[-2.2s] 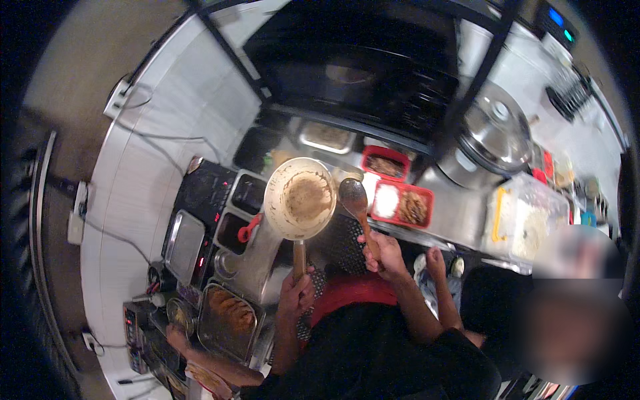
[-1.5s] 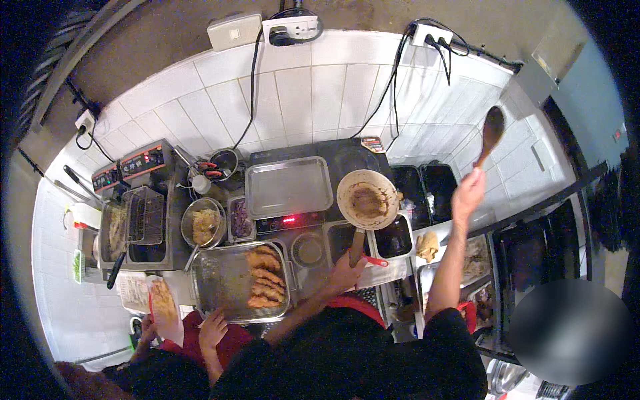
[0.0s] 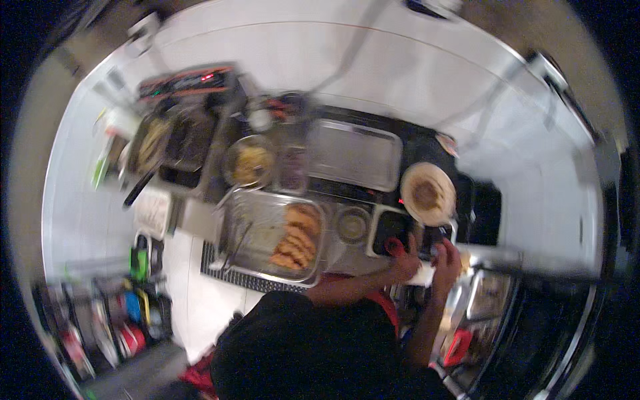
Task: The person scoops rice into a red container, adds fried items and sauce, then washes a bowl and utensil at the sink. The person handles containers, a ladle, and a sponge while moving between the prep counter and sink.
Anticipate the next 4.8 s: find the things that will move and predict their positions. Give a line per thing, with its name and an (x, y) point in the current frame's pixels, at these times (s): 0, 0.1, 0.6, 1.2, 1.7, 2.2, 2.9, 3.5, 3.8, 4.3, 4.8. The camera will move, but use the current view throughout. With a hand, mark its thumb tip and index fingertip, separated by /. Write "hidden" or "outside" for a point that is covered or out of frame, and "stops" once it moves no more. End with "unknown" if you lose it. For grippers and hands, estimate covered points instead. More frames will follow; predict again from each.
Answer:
cream frying pan with wooden handle: (428, 194) (427, 195) (428, 195) (429, 199) (427, 213) (416, 247) stops
empty flat metal tray: (355, 155) (355, 155) (356, 155) (367, 143) (413, 180) (423, 191) stops
metal tray of bacon rolls: (455, 303) (455, 303) (455, 303) (455, 303) (455, 303) (455, 303) (451, 311) (486, 304) stops
yellow wiping cloth: (465, 261) (465, 261) (465, 261) (465, 261) (465, 261) (465, 261) (465, 261) (465, 261) (462, 259) (435, 327) (454, 280)
left hand: (415, 262)/(413, 236) (413, 261)/(414, 237) (357, 189)/(355, 183) (363, 162)/(359, 157) (413, 207)/(410, 201) (423, 220)/(416, 211) (411, 269)/(407, 263) (396, 278)/(392, 271) (397, 288)/(394, 280) (384, 295)/(380, 288) (386, 291)/(381, 285)
right hand: (441, 248)/(443, 242) (443, 259)/(445, 254) (397, 260)/(413, 258) (407, 265)/(416, 261) (401, 259)/(408, 255) (425, 282)/(431, 280) (429, 330)/(421, 327) (455, 318)/(446, 319) (449, 259)/(458, 252) (420, 323)/(430, 326) (435, 275)/(445, 272)

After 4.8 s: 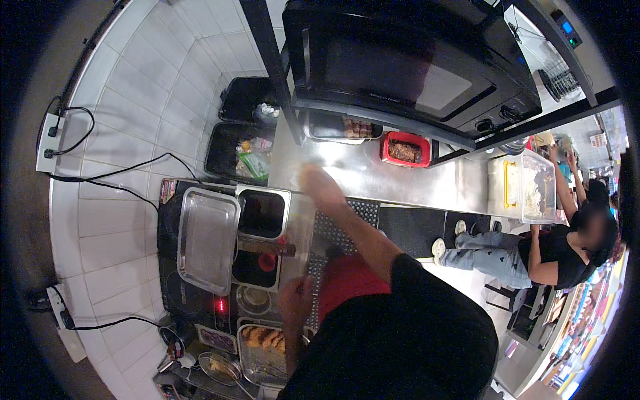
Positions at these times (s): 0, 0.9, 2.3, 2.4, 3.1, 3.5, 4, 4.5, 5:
yellow wiping cloth: (309, 175) (314, 182) (413, 191) (398, 194) (368, 176) (368, 176) hidden hidden hidden
left hand: (310, 280)/(306, 279) (317, 279)/(314, 280) (388, 251)/(375, 249) (388, 256)/(375, 254) (420, 322)/(423, 322) (400, 359)/(406, 357) outside outside outside
right hand: (309, 189)/(305, 176) (313, 186)/(308, 184) (404, 206)/(402, 198) (390, 210)/(386, 200) (367, 243)/(364, 239) (370, 380)/(363, 374) outside outside outside

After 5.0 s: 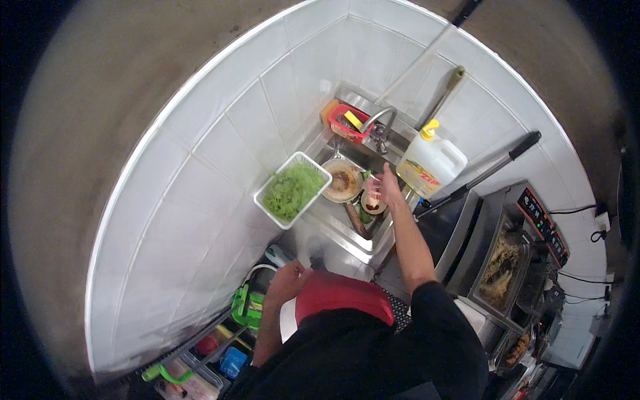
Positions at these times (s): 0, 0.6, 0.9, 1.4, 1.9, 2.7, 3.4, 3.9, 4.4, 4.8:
cream frying pan with wooden handle: (341, 181) (341, 181) (341, 181) (346, 176) (349, 179) (362, 181) (368, 182) (368, 188) stops
yellow sponge: (353, 120) (353, 120) (353, 120) (353, 120) (353, 120) (362, 119) (348, 176) (364, 172) (376, 179) (376, 174)
left hand: (310, 273)/(300, 274) (278, 227)/(275, 232) (289, 225)/(287, 226) (327, 227)/(326, 227) (357, 208)/(362, 217) (353, 222)/(348, 227) (344, 224)/(336, 226) (345, 226)/(342, 227) (342, 230)/(335, 229) (340, 230)/(336, 226)
right hand: (387, 163)/(373, 175) (358, 166)/(352, 169) (353, 189)/(361, 192) (355, 217)/(357, 220) (355, 216)/(353, 218) (369, 129)/(374, 126) (348, 186)/(355, 176) (357, 179)/(369, 175) (371, 182)/(386, 184) (370, 175)/(383, 179)

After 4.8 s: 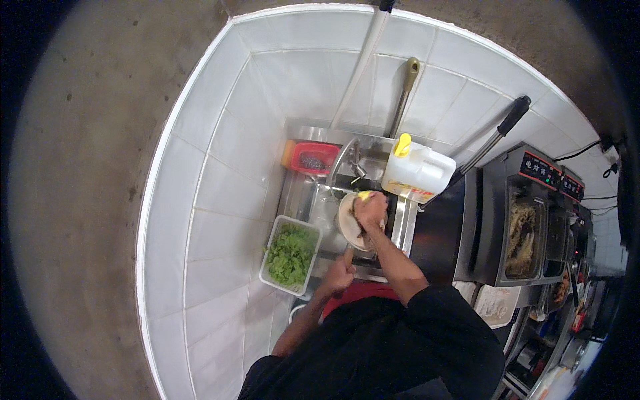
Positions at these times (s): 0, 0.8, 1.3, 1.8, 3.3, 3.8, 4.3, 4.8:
cream frying pan with wooden handle: (359, 220) (354, 217) (342, 213) (337, 208) (354, 204) (340, 198) (355, 209) (353, 212)
yellow sponge: (364, 196) (364, 194) (355, 214) (353, 235) (371, 229) (365, 218) (380, 220) (378, 220)
white basket of lettuce: (291, 256) (291, 256) (291, 256) (291, 256) (291, 256) (291, 256) (291, 256) (283, 311)
left hand: (352, 267)/(346, 262) (344, 269)/(341, 253) (339, 261)/(336, 249) (346, 254)/(336, 252) (380, 240)/(359, 231) (361, 241)/(353, 238) (297, 283)/(295, 284) (294, 338)/(293, 334)
right hand: (359, 198)/(373, 196) (356, 193)/(370, 196) (358, 225)/(359, 214) (346, 227)/(350, 227) (358, 235)/(357, 226) (342, 223)/(341, 224) (368, 225)/(367, 228) (368, 227)/(366, 229)

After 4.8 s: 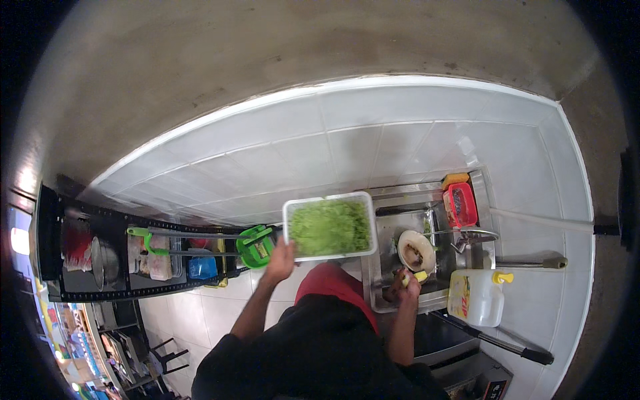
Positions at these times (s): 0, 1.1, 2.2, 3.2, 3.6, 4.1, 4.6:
cream frying pan with wooden handle: (416, 252) (413, 231) (418, 236) (414, 247) (414, 242) (416, 238) (413, 236)
yellow sponge: (416, 277) hidden (413, 272) (424, 241) (406, 238) (404, 237) (402, 249)
white basket of lettuce: (330, 227) (30, 235) hidden hidden hidden hidden hidden
right hand: (406, 270)/(404, 269) (395, 245)/(387, 246) (401, 262)/(399, 266) (411, 240)/(414, 246) (408, 243)/(406, 248) (406, 242)/(405, 248) (398, 253)/(402, 251)

